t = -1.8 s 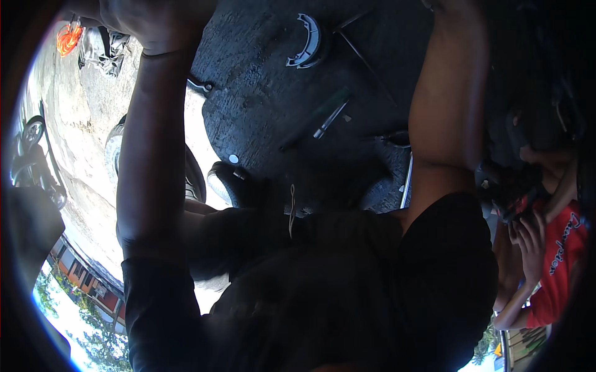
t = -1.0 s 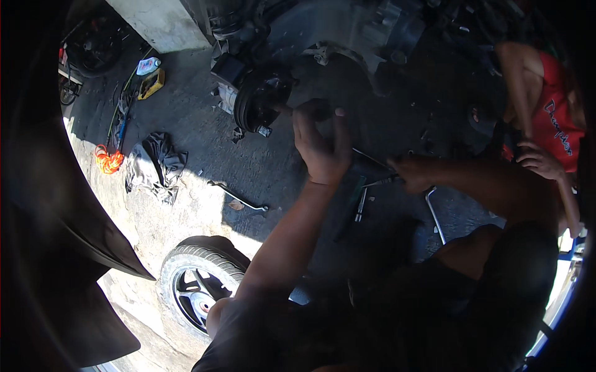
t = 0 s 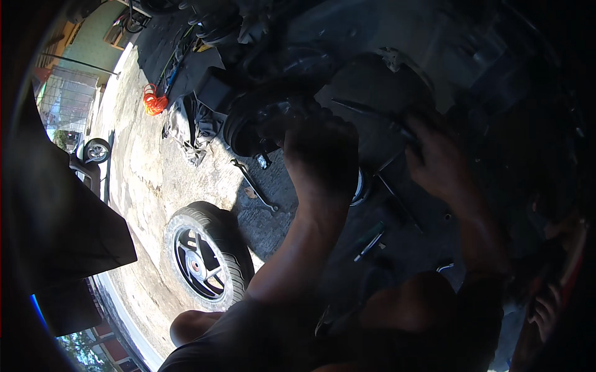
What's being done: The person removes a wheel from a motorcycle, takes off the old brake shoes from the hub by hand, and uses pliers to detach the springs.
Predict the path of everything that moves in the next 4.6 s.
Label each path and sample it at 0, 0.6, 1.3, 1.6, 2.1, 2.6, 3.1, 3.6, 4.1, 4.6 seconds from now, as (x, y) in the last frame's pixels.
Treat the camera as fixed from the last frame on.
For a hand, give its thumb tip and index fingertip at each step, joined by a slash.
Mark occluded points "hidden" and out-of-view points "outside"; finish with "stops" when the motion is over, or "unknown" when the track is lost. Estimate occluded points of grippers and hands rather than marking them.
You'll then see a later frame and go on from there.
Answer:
long-nose pliers with dark handles: (386, 118) (378, 106) (359, 116) (354, 117) (374, 119) (370, 120) (372, 120) (382, 115) (363, 128) (355, 127)
dark worn brake shoe: (321, 119) (315, 117) (329, 122) (333, 122) (334, 125) (333, 126) (332, 127) (334, 124) hidden hidden
left hand: (303, 118)/(310, 115) (296, 116)/(307, 110) (305, 119)/(312, 114) (315, 116)/(310, 106) (307, 117)/(317, 105) (304, 115)/(312, 107) (305, 114)/(315, 106) (306, 117)/(314, 108) (293, 147)/(271, 138) (307, 124)/(299, 114)
right hand: (413, 144)/(408, 117) (426, 135)/(412, 105) (399, 163)/(388, 125) (395, 175)/(390, 146) (408, 155)/(406, 132) (406, 156)/(399, 129) (403, 156)/(396, 127) (411, 151)/(399, 118) (392, 149)/(374, 133) (383, 148)/(366, 140)

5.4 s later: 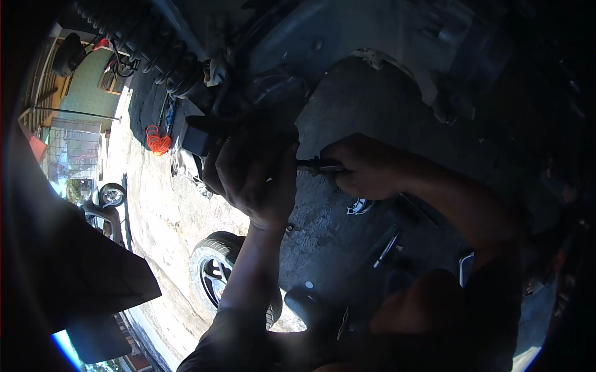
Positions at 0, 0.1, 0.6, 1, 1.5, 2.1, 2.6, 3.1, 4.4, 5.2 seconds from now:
long-nose pliers with dark handles: (317, 166) (311, 166) (350, 146) (364, 135) (358, 128) (351, 130) (343, 137) (349, 135) (349, 123) (419, 160)
dark worn brake shoe: hidden hidden hidden (317, 161) (309, 144) (314, 138) (324, 143) (323, 142) (315, 136) (305, 142)
left hand: (290, 148)/(280, 143) (287, 151)/(279, 146) (289, 148)/(279, 145) (334, 164)/(323, 156) (307, 136)/(316, 138) (293, 134)/(300, 138) (302, 138)/(301, 127) (297, 139)/(298, 129) (287, 142)/(294, 122) (279, 142)/(286, 125)
right hand: (353, 166)/(346, 164) (332, 178)/(326, 173) (378, 168)/(368, 145) (391, 160)/(384, 139) (394, 147)/(384, 127) (386, 164)/(385, 132) (373, 173)/(368, 131) (386, 165)/(368, 126) (382, 149)/(379, 130) (434, 177)/(427, 159)

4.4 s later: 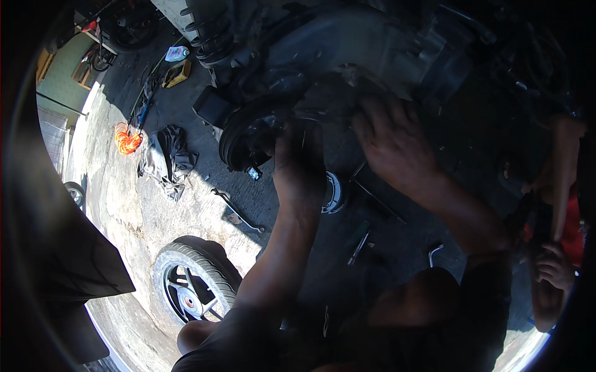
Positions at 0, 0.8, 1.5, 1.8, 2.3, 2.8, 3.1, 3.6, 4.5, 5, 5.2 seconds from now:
long-nose pliers with dark handles: (340, 115) (388, 160) (389, 158) (345, 138) (332, 130) (313, 126) (338, 124) (325, 115) (320, 137) (330, 122) (327, 122)
dark worn brake shoe: (305, 128) (299, 131) (291, 184) hidden hidden hidden hidden hidden hidden hidden hidden
left hand: (280, 131)/(288, 115) (276, 128)/(283, 115) (293, 182)/(289, 171) (287, 147)/(278, 139) (287, 138)/(284, 132) (290, 137)/(285, 129) (292, 137)/(283, 129) (290, 138)/(283, 129) (280, 136)/(279, 128) (278, 137)/(274, 129) (284, 136)/(278, 127)
right hand: (367, 138)/(365, 122) (402, 174)/(396, 158) (399, 178)/(396, 153) (370, 157)/(357, 135) (361, 155)/(351, 134) (354, 148)/(346, 135) (364, 149)/(361, 135) (363, 131)/(356, 118) (345, 151)/(345, 143) (356, 144)/(355, 131) (352, 140)/(350, 128)

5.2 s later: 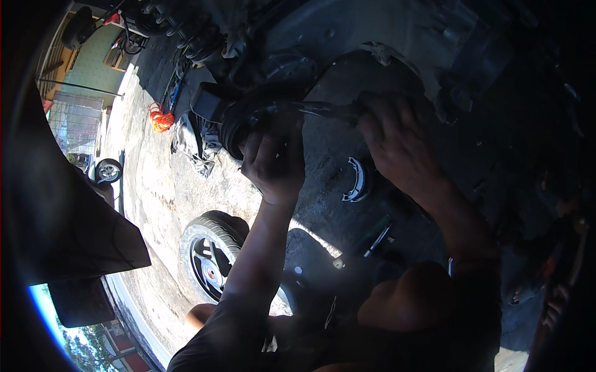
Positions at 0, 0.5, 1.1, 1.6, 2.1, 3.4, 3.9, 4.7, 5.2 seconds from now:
long-nose pliers with dark handles: (341, 111) (362, 96) hidden hidden hidden hidden hidden hidden hidden
dark worn brake shoe: hidden hidden hidden hidden hidden (281, 127) (280, 130) (278, 107) (266, 121)
left hand: (295, 125)/(286, 117) (298, 125)/(289, 119) (296, 130)/(287, 126) (297, 130)/(289, 120) (294, 130)/(288, 120) (296, 131)/(289, 121) (281, 141)/(279, 125) (291, 119)/(277, 104) (290, 122)/(279, 116)
right hand: (369, 133)/(367, 118) (382, 126)/(379, 111) (327, 126)/(318, 103) (302, 108)/(302, 97) (301, 105)/(297, 90) (310, 117)/(292, 99) (294, 134)/(292, 124) (331, 125)/(332, 109) (290, 115)/(280, 90)

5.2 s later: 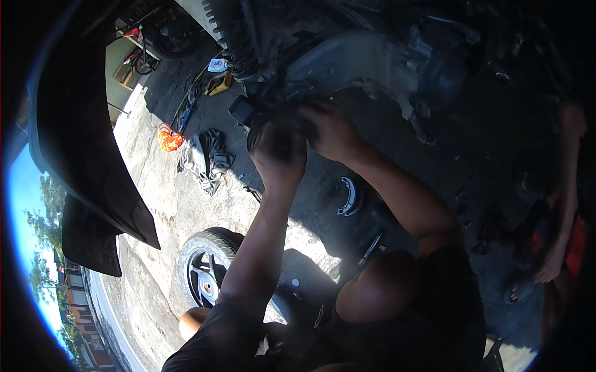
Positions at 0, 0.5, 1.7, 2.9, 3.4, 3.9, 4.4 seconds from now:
dark worn brake shoe: (284, 128) (288, 126) (289, 127) (282, 149) (304, 175) (311, 140) (309, 170)
left hand: (301, 130)/(294, 125) (300, 135)/(297, 127) (297, 138)/(303, 129) (285, 156)/(283, 148) (310, 176)/(312, 172) (324, 155)/(330, 149) (312, 168)/(318, 162)
right hand: (301, 128)/(294, 109) (306, 126)/(306, 116) (317, 129)/(314, 124) (366, 147)/(362, 143) (351, 192)/(347, 190) (354, 214)/(348, 208) (374, 145)/(371, 140)

